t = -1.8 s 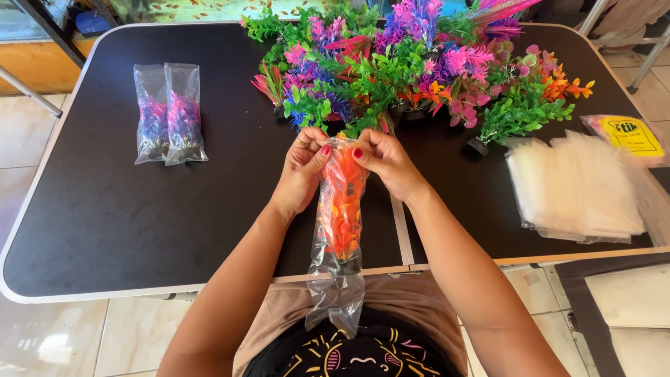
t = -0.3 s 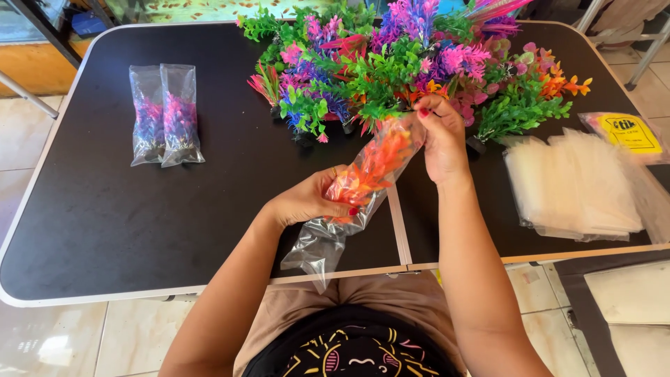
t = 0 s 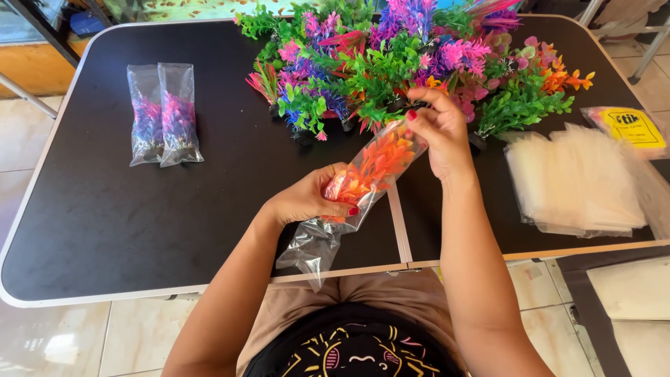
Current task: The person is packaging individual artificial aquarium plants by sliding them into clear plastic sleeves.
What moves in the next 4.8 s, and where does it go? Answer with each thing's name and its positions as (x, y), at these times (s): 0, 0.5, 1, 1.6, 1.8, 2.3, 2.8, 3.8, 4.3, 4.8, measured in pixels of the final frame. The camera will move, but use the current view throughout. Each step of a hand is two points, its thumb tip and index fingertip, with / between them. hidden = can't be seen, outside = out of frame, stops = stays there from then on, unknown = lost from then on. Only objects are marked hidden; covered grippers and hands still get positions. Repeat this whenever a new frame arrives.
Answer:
orange artificial plant in clear sleeve: (361, 185) (364, 188) (368, 192) (359, 149) (373, 139) (400, 124) (377, 136) (387, 151) (381, 161) (383, 163)
left hand: (356, 215)/(360, 187) (345, 225)/(364, 197) (355, 226)/(363, 220) (366, 189)/(365, 182) (364, 205)/(362, 188) (358, 221)/(366, 202) (370, 199)/(367, 190) (364, 221)/(361, 213) (365, 227)/(365, 211) (365, 234)/(363, 217)
right hand: (406, 115)/(411, 92) (427, 116)/(449, 64) (433, 96)/(444, 90) (350, 161)/(352, 148) (365, 137)/(367, 126) (396, 114)/(400, 109) (374, 132)/(382, 119) (437, 98)/(434, 107) (428, 95)/(427, 107) (433, 93)/(434, 108)

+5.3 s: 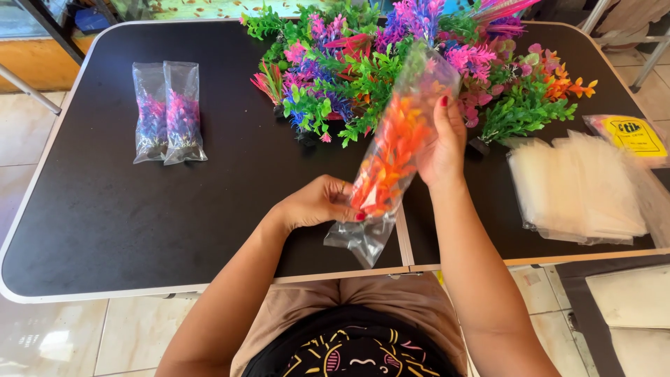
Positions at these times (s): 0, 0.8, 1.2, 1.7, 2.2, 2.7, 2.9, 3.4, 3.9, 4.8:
orange artificial plant in clear sleeve: (394, 152) (396, 138) (384, 142) (387, 153) (394, 158) (385, 172) (383, 173) (382, 157) (381, 175) (388, 167)
left hand: (366, 221)/(369, 208) (365, 223)/(365, 206) (377, 218)/(375, 194) (370, 232)/(369, 214) (368, 237)/(371, 212) (357, 246)/(362, 222) (352, 247)/(358, 222) (358, 231)/(359, 207) (344, 242)/(350, 221) (332, 232)/(333, 214)
right hand: (443, 94)/(436, 101) (400, 114)/(401, 105) (387, 121)/(390, 113) (399, 113)/(402, 108) (440, 96)/(431, 98) (458, 96)/(445, 90) (467, 95)/(461, 89) (413, 124)/(403, 107) (475, 95)/(446, 91) (497, 90)/(471, 117)

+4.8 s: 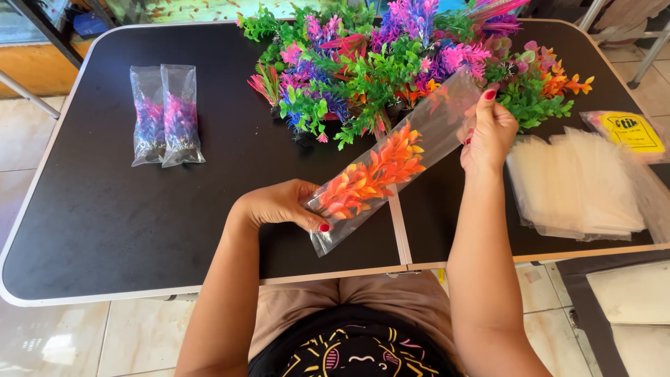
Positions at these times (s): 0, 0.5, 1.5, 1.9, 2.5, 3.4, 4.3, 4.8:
orange artificial plant in clear sleeve: (387, 165) (376, 158) (201, 103) (205, 103) (209, 96) (217, 111) stops
long empty clear plastic sleeve: hidden hidden hidden hidden hidden outside (647, 197) (654, 167)
left hand: (332, 231)/(333, 213) (312, 212)/(310, 195) (202, 135)/(196, 143) (206, 148)/(174, 131) (246, 143)/(215, 119) (391, 201)/(393, 184) (383, 201)/(388, 185) (382, 202)/(387, 186)
right hand: (495, 87)/(470, 114) (493, 87)/(469, 104) (400, 117)/(397, 121) (388, 125)/(386, 129) (377, 141)/(374, 141) (458, 139)/(456, 135) (613, 200)/(611, 198) (660, 171)/(658, 171)

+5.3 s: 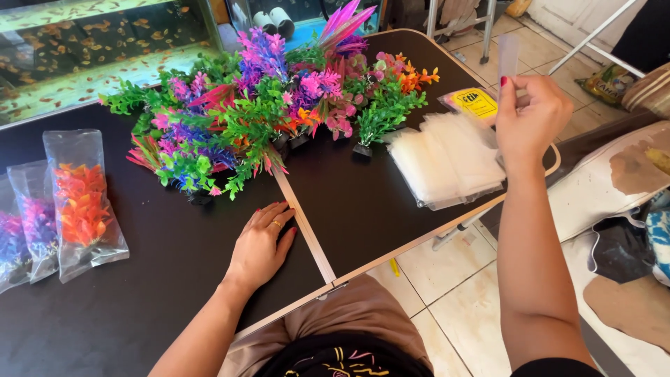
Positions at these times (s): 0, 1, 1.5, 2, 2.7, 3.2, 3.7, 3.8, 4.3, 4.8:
long empty clear plastic sleeve: (502, 99) (266, 202) (262, 199) (269, 147) (243, 288) (269, 257) (279, 266) (278, 267) (276, 250) (260, 243)
left hand: (292, 230)/(294, 212) (262, 209)/(269, 206) (287, 241)/(284, 210) (211, 190)/(206, 183) (255, 215)/(244, 215) (228, 192)/(233, 189) (252, 204)/(238, 205) (238, 192)/(239, 198) (254, 207)/(252, 198) (247, 197)/(244, 199)
right hand: (510, 79)/(509, 88) (307, 157)/(305, 159) (300, 120)/(298, 124) (359, 104)/(356, 107) (259, 190)/(241, 198) (250, 211)/(254, 208) (249, 205)/(253, 205) (247, 198)/(260, 200) (252, 176)/(260, 188) (240, 205)/(242, 176)

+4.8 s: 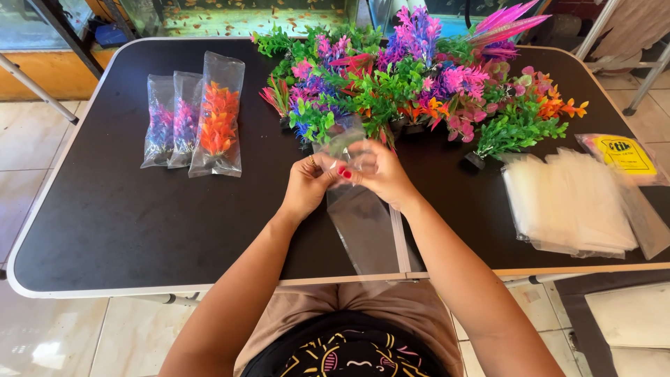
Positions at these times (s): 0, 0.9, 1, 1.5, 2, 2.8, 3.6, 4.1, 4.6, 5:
long empty clear plastic sleeve: (361, 215) (354, 211) (357, 210) (348, 226) (345, 239) (357, 222) (342, 194) (356, 175) (350, 177) (357, 167)
left hand: (352, 168)/(347, 169) (352, 177)/(349, 171) (354, 182)/(348, 174) (337, 158)/(333, 161) (339, 158)/(344, 163) (343, 160)/(337, 163) (344, 168)/(327, 169) (347, 167)/(343, 168) (352, 186)/(340, 185) (357, 198)/(348, 195)
right hand: (343, 173)/(351, 148) (350, 156)/(354, 155) (362, 145)/(353, 152) (342, 163)/(338, 164) (351, 153)/(348, 168) (339, 182)/(342, 185) (344, 166)/(347, 166) (359, 162)/(354, 165) (353, 153)/(354, 160) (364, 144)/(364, 147)

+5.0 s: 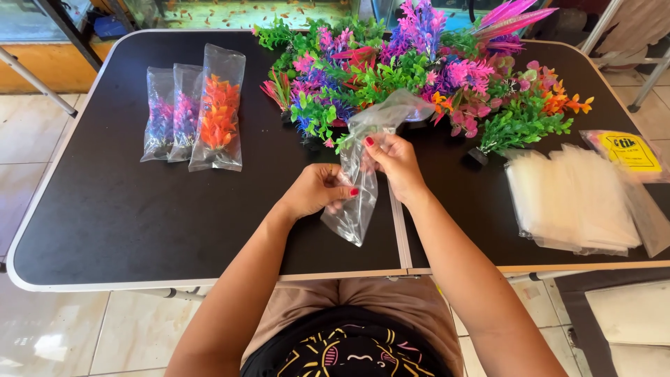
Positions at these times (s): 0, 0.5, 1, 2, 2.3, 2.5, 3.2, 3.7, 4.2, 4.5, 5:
long empty clear plastic sleeve: (359, 162) (359, 155) (344, 167) (348, 210) (360, 214) (355, 218) (362, 227) (371, 223) (362, 219) stops
left hand: (359, 194)/(350, 191) (347, 167)/(343, 165) (333, 149)/(322, 153) (346, 159)/(334, 164) (350, 159)/(343, 146) (336, 149)/(333, 150) (348, 159)/(340, 161) (344, 152)/(340, 157) (347, 159)/(342, 158) stops
right hand: (366, 139)/(366, 142) (350, 171)/(356, 156) (342, 198)/(342, 174) (351, 155)/(348, 162) (351, 160)/(359, 167) (352, 156)/(347, 160) (351, 157)/(357, 163) (357, 149)/(360, 152) (455, 118)/(454, 114) (467, 137)/(505, 128) (490, 134)/(528, 118)

